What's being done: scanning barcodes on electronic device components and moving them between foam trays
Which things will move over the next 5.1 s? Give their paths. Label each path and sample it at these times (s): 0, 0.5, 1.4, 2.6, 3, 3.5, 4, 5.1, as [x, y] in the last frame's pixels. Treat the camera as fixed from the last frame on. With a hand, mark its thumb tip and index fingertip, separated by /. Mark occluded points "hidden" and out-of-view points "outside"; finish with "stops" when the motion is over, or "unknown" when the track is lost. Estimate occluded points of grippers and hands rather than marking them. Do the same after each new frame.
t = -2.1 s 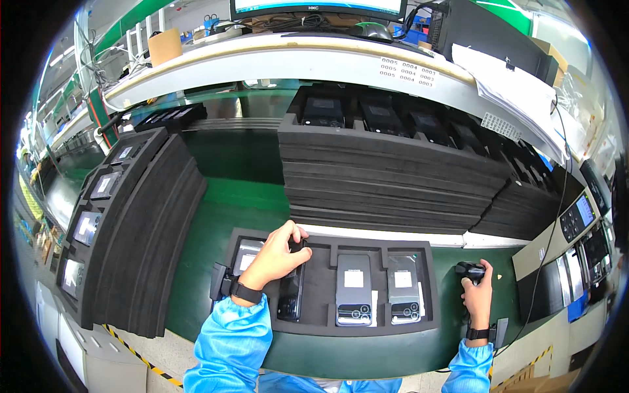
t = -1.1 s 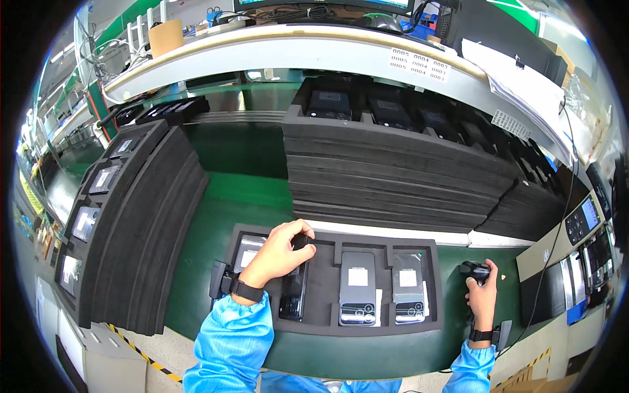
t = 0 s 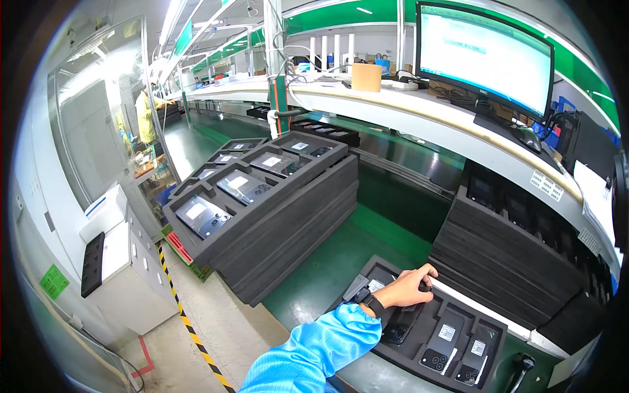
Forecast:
black handheld barcode scanner: [519, 372] [519, 372] [520, 369] [390, 320] [416, 333] [521, 380] [523, 372] [524, 370]
dark smartphone with white sticker: [405, 316] [402, 318] [410, 322] [435, 331] stops
dark smartphone with white sticker: [375, 288] [375, 288] [375, 288] [375, 288] [371, 296] [389, 308] [397, 315] [390, 307]
left hand: [429, 296]/[434, 277] [428, 296]/[436, 275] [429, 308]/[432, 285] [379, 261]/[380, 261] [377, 281]/[380, 264] [394, 295]/[395, 275] [415, 297]/[408, 278] [409, 282]/[413, 278]

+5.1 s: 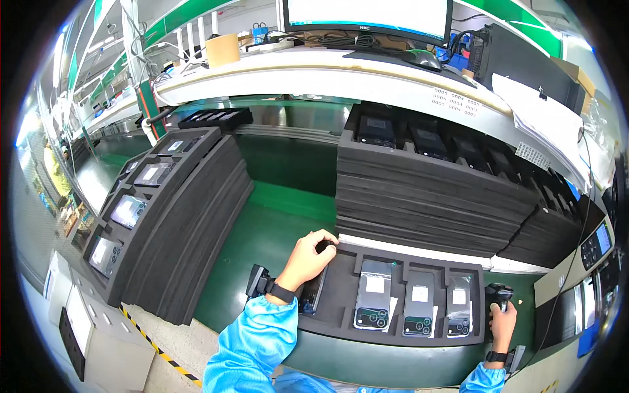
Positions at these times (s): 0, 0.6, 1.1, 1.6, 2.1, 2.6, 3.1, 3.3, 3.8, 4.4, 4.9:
black foam tray of phones: [393, 293] [393, 293] [393, 293] [393, 293] [393, 293] [393, 293] [393, 293] [393, 293] [400, 298] [409, 306] [460, 197]
dark smartphone with white sticker: [314, 282] [313, 283] [310, 285] [307, 286] [307, 288] [307, 282] [310, 283] [321, 290] [371, 300] stops
white printed label: hidden hidden hidden hidden hidden [341, 293] [329, 307] stops
left hand: [330, 248]/[334, 242] [333, 249]/[330, 225] [335, 248]/[331, 223] [340, 244]/[334, 219] [339, 244]/[335, 221] [330, 244]/[329, 221] [337, 247]/[335, 227] [345, 260]/[340, 235] [297, 297]/[292, 263] [251, 277]/[262, 261] [272, 189]/[277, 152]
right hand: [495, 306]/[496, 309] [495, 306]/[497, 306] [501, 300]/[513, 294] unknown

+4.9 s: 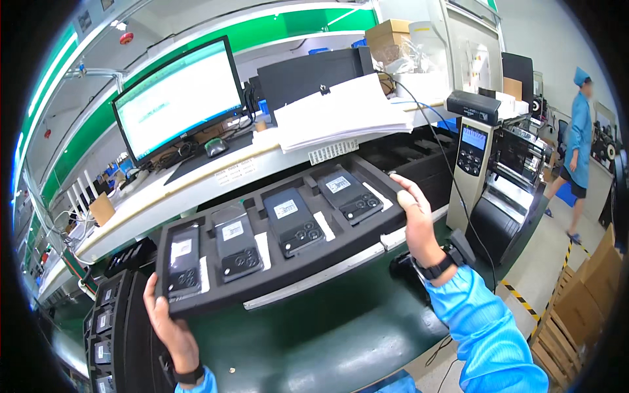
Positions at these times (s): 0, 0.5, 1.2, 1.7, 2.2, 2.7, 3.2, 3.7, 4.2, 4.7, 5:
black foam tray of phones: [269, 236] [278, 203] [274, 200] [284, 186] [282, 183] [264, 193] stops
black foam tray of phones: [106, 334] [106, 334] [106, 334] [106, 334] [117, 334] [115, 343] [109, 347] [146, 373] [315, 377] [286, 350] [290, 347]
left hand: [159, 299]/[154, 275] [179, 233]/[185, 234] [182, 234]/[188, 235] [168, 392]/[157, 386] unknown
right hand: [398, 194]/[390, 178] [365, 160]/[371, 163] [367, 154]/[370, 155] [381, 153]/[384, 144] [386, 154]/[389, 147] [334, 333]/[331, 333] [334, 340]/[333, 342] [313, 321]/[304, 323] [454, 295]/[433, 296] [375, 301]/[363, 281] [380, 298]/[374, 281]

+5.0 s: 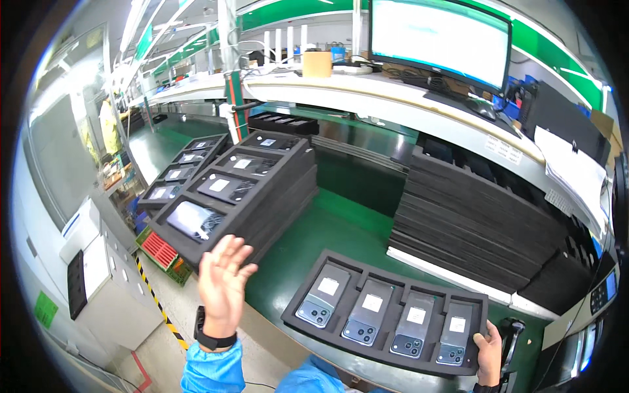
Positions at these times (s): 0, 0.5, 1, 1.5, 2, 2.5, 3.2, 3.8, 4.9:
black handheld barcode scanner: [511, 339] [512, 336] [487, 347] [501, 346] [505, 333] [506, 331] [506, 330] [505, 329] [498, 335]
left hand: [205, 253]/[230, 236] [358, 282]/[362, 282] [458, 318]/[465, 310] [456, 328]/[465, 314] [464, 324]/[465, 310] [465, 316]/[461, 306] [466, 315]/[462, 309] [467, 316]/[465, 308] [474, 316]/[470, 306]
right hand: [477, 337]/[483, 320] [499, 353]/[509, 352] [472, 360]/[462, 353] [481, 361]/[487, 351] [493, 342]/[497, 341] stops

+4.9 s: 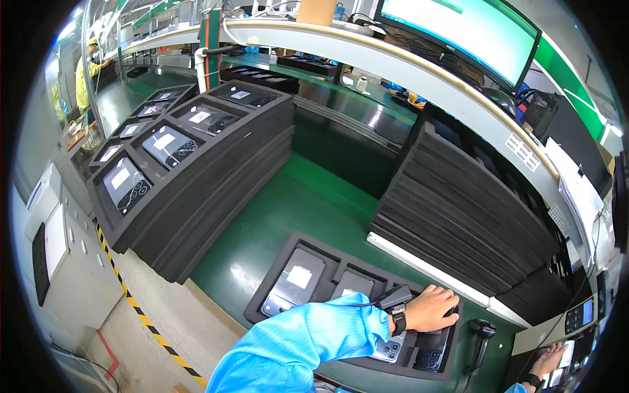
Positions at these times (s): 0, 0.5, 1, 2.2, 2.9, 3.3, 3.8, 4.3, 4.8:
black handheld barcode scanner: [480, 344] [480, 344] [480, 344] [491, 339] [449, 348] [483, 344] [480, 338] stops
white printed label: [565, 355] [567, 356] [454, 346] hidden hidden hidden hidden hidden hidden
left hand: [454, 317]/[450, 306] [456, 317]/[452, 305] [454, 317]/[453, 302] [411, 317]/[417, 303] [409, 307]/[414, 299] [415, 312]/[413, 301] [423, 309]/[418, 294] [420, 306]/[417, 294] [419, 306]/[416, 295]
right hand: [565, 348]/[561, 343] [562, 353]/[561, 354] [451, 361]/[448, 364] [477, 344]/[480, 336] [435, 359]/[435, 347] [476, 351]/[480, 346] [473, 346]/[476, 346] stops

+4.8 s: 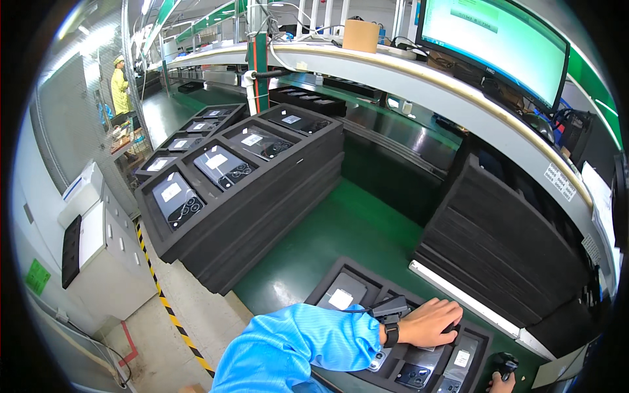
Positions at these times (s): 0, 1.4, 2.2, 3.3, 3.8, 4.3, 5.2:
black handheld barcode scanner: [505, 368] [503, 375] [503, 375] [503, 371] [418, 359] [469, 372] [503, 377]
blue smartphone with white sticker: [421, 360] [424, 359] [423, 358] [425, 355] [431, 351] stops
blue smartphone with white sticker: [380, 349] [380, 349] [380, 349] [380, 349] [380, 336] stops
left hand: [451, 334]/[450, 323] [453, 333]/[451, 322] [450, 334]/[451, 321] [436, 340]/[453, 319] [399, 303]/[399, 304] [402, 320]/[404, 309] [405, 311]/[404, 301]

